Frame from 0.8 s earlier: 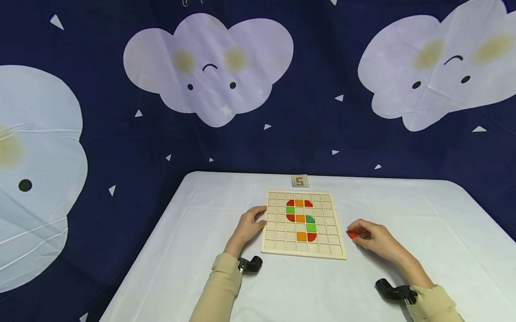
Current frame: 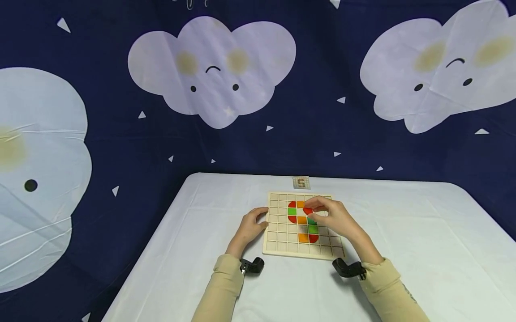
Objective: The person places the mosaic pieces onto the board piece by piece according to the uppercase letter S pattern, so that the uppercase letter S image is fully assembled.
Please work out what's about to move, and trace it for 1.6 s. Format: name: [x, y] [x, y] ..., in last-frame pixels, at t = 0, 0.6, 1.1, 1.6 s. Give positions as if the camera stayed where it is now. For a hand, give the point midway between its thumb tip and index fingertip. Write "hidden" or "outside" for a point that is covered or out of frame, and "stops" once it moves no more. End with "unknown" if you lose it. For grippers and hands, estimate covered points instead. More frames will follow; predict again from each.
red mosaic piece: [308, 210] [293, 231] [293, 235] [293, 237]
right hand: [307, 211] [292, 230] [290, 236] unknown

